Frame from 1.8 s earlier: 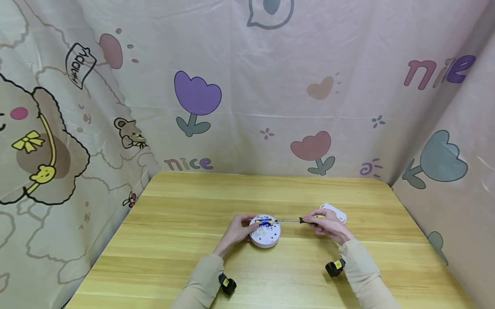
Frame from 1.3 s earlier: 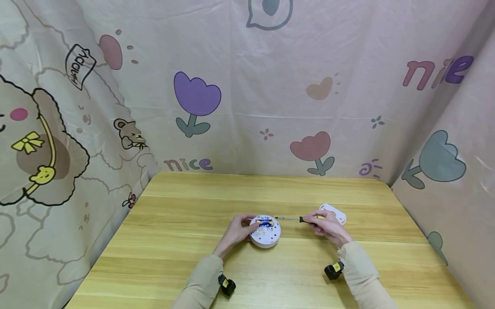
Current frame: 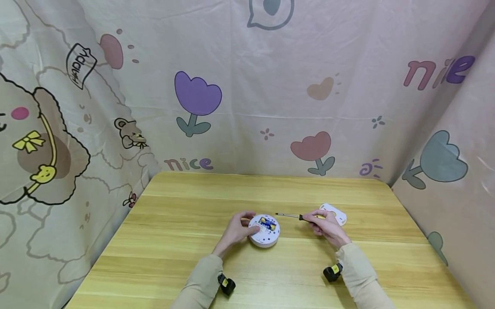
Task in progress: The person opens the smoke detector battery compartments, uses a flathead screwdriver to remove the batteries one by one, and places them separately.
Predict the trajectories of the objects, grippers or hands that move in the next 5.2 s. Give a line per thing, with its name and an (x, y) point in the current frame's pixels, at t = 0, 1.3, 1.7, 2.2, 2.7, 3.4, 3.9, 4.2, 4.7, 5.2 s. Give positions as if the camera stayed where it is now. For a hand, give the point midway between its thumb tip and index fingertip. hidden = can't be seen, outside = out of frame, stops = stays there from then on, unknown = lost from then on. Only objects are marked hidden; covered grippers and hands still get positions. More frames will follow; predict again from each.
blue and yellow battery: (268, 221) (272, 226) (273, 228) (269, 230) stops

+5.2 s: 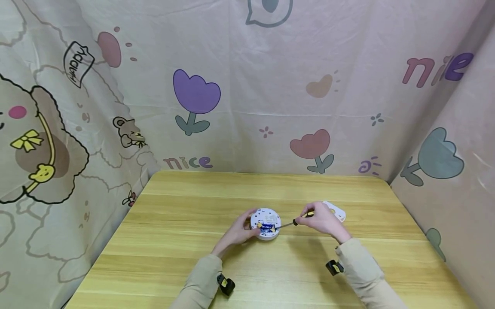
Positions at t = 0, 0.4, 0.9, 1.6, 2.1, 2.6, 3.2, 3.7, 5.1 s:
right hand: (295, 223) (292, 223) (290, 221) (297, 224) (299, 226) (302, 225) (305, 226) (304, 220) (294, 219)

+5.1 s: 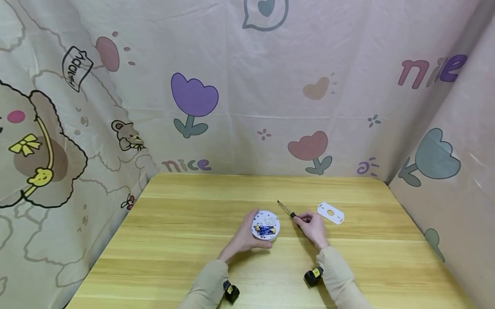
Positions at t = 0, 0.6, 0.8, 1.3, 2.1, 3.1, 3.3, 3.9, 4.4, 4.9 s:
right hand: (293, 221) (292, 222) (292, 221) (293, 218) (288, 218) (270, 229) (268, 232) stops

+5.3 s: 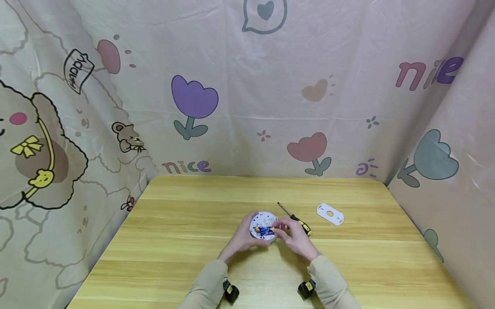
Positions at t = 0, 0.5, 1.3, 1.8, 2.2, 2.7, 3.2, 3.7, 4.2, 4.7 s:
blue and yellow battery: (268, 232) (268, 231) (276, 223) (284, 217) (290, 213) (300, 211) (305, 213) stops
right hand: (269, 233) (269, 232) (279, 224) (286, 220) (293, 217) (302, 215) (307, 217) stops

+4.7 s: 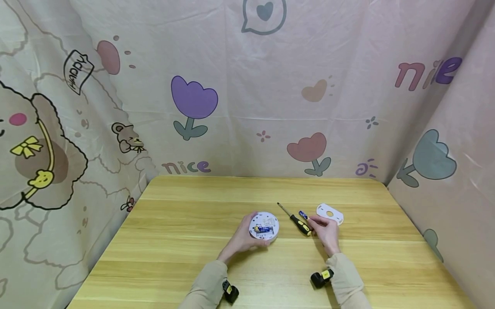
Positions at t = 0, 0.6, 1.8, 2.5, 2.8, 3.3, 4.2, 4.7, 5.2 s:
right hand: (306, 221) (306, 222) (307, 222) (304, 215) (293, 216) (276, 223) (265, 229) (262, 233) (259, 234)

